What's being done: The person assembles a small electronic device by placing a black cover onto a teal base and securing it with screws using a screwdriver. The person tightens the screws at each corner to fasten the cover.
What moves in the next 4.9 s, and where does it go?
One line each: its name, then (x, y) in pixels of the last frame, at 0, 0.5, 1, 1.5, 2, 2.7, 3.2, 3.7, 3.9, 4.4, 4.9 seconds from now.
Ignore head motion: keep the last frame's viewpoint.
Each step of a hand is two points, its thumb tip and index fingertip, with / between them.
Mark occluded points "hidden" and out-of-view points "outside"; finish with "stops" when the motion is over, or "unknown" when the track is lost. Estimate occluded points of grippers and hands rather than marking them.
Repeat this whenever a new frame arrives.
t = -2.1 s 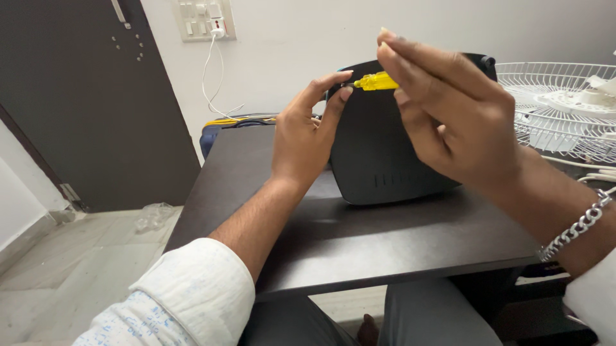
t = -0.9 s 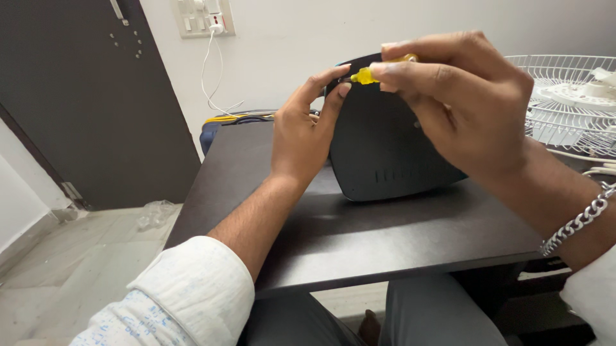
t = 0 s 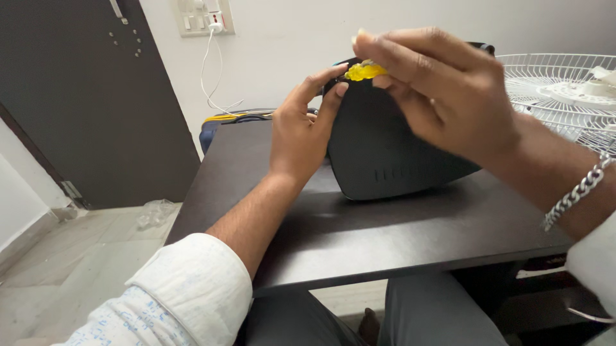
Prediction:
yellow screwdriver: (367, 70) (353, 91) (374, 73) (383, 67) (363, 93) (369, 84) (359, 88) (364, 122) (372, 115) (359, 80) (366, 73)
fan base with black cover: (402, 130) (398, 136) (395, 129) (406, 126) (399, 134) (397, 125) (400, 129) (387, 146) (390, 137) (395, 127) (399, 126)
right hand: (385, 81)/(369, 51) (362, 105)/(352, 82) (383, 88)/(374, 51) (388, 82)/(388, 48) (369, 108)/(363, 85) (388, 88)/(380, 70) (385, 103)/(367, 97) (371, 121)/(354, 117) (376, 112)/(358, 108) (387, 84)/(360, 95) (375, 70)/(376, 53)

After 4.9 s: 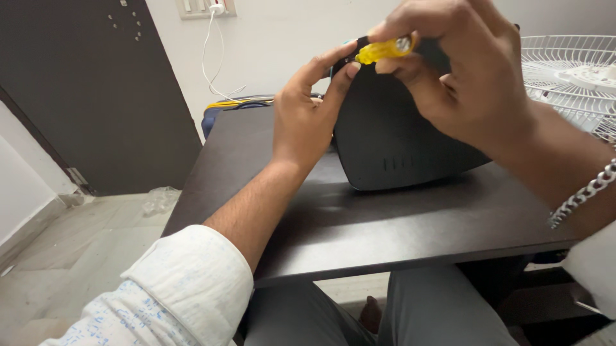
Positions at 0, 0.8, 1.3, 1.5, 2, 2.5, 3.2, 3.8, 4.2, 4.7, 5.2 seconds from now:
yellow screwdriver: (377, 52) (388, 46) (394, 30) (388, 46) (384, 50) (380, 65) (390, 51) (383, 58) (384, 61) (384, 66) (387, 59)
left hand: (355, 72)/(350, 47) (352, 69)/(348, 43) (353, 67)/(341, 29) (352, 66)/(335, 34) (355, 65)/(339, 33) (358, 72)/(341, 37) (358, 73)/(346, 44) (352, 72)/(344, 49) (352, 72)/(342, 49) (349, 75)/(342, 52) (358, 67)/(347, 39)
right hand: (387, 49)/(388, 29) (413, 43)/(408, 18) (403, 39)/(406, 10) (417, 53)/(422, 47) (392, 47)/(416, 60) (395, 64)/(430, 56) (395, 57)/(397, 53) (389, 55)/(390, 52) (385, 62)/(388, 56) (375, 73)/(380, 62) (374, 63)/(385, 41)

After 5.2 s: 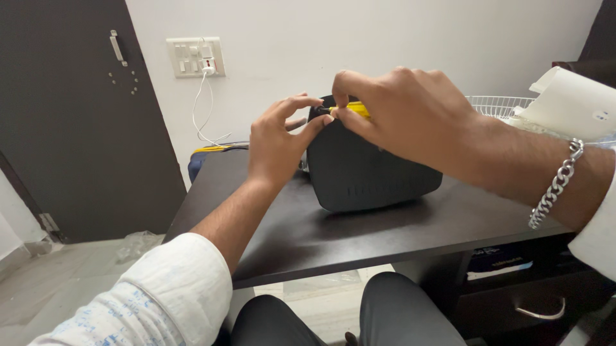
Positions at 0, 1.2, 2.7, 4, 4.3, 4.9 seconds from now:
yellow screwdriver: (349, 111) (330, 105) (337, 113) (338, 105) (336, 111) (336, 113)
left hand: (330, 116)/(321, 96) (319, 113)/(317, 106) (324, 112)/(322, 102) (325, 115)/(322, 110) stops
right hand: (340, 113)/(347, 99) (336, 116)/(316, 95) (351, 120)/(340, 106) (340, 114)/(327, 84) (351, 117)/(333, 102) (326, 129)/(337, 108)

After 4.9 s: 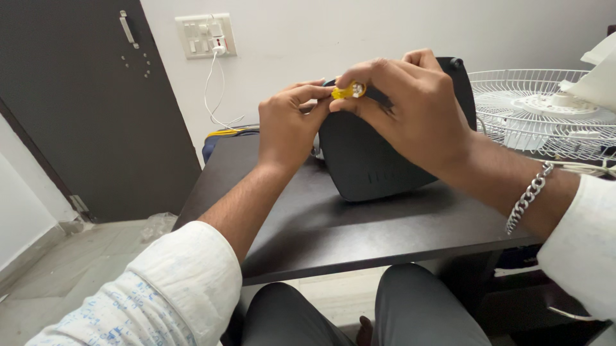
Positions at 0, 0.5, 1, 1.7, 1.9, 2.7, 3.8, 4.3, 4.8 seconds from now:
yellow screwdriver: (347, 91) (400, 79) (595, 115) (525, 150) (522, 150) (422, 173) (363, 175) (361, 172) (360, 170)
fan base with black cover: (388, 140) (387, 129) (371, 130) (366, 131) (367, 131) (388, 131) (397, 128) stops
black rubber foot with screw: hidden hidden (526, 172) hidden hidden (388, 187) (335, 187) stops
left hand: (331, 95)/(332, 85) (330, 92)/(319, 72) (302, 69)/(298, 64) (341, 98)/(300, 75) (329, 127)/(287, 97) (318, 182)/(319, 147) (328, 189)/(330, 155) (329, 190)/(329, 155) (332, 193)/(327, 155)
right hand: (337, 110)/(348, 86) (412, 62)/(418, 56) (557, 129)/(558, 135) (511, 175)/(515, 164) (507, 179)/(511, 166) (387, 192)/(387, 185) (341, 184)/(343, 176) stops

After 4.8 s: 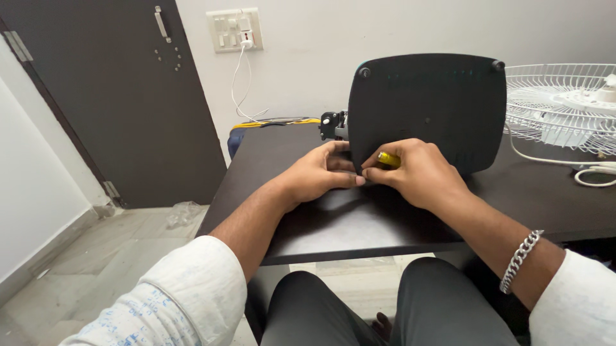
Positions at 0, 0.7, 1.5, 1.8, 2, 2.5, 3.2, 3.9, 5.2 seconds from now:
yellow screwdriver: (389, 160) (393, 157) (405, 159) (429, 152) (442, 158) (409, 193) (398, 191) (388, 184) (380, 188)
left hand: (360, 181)/(355, 146) (360, 184)/(361, 150) (362, 180)/(360, 149) (363, 176)/(356, 152) (363, 173)/(356, 152) (359, 171)/(353, 151) (358, 176)/(353, 150) (366, 186)/(364, 170) (364, 183)/(367, 170)
right hand: (371, 175)/(373, 167) (371, 173)/(373, 165) (376, 172)/(382, 165) (405, 148)/(401, 148) (451, 127)/(432, 144) (393, 200)/(401, 184) (384, 197)/(389, 180) (370, 194)/(384, 169) (392, 207)/(376, 203)

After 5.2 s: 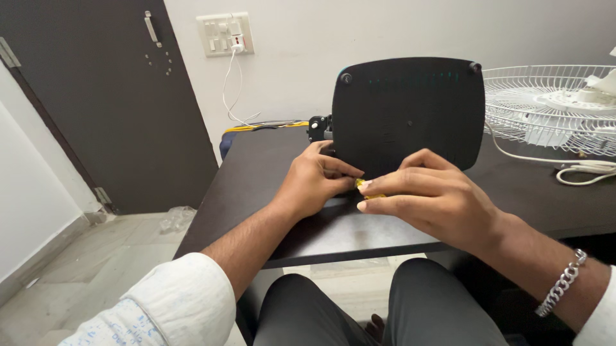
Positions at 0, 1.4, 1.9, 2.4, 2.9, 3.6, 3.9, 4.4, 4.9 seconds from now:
yellow screwdriver: (367, 189) (359, 193) (351, 186) (357, 185) (363, 184) (354, 204) (354, 180) (351, 190) (373, 212)
left hand: (353, 184)/(356, 171) (349, 186)/(353, 165) (346, 182)/(346, 165) (347, 183)/(345, 171) (345, 181)/(343, 165) (344, 181)/(346, 167) (346, 179)/(342, 168) (346, 182)/(351, 160) (349, 185)/(351, 168)
right hand: (379, 208)/(362, 204) (366, 214)/(344, 216) (377, 210)/(351, 212) (378, 184)/(351, 181) (370, 209)/(341, 199) (356, 209)/(346, 203) (362, 196)/(343, 195) (370, 213)/(349, 213) (376, 221)/(364, 207)

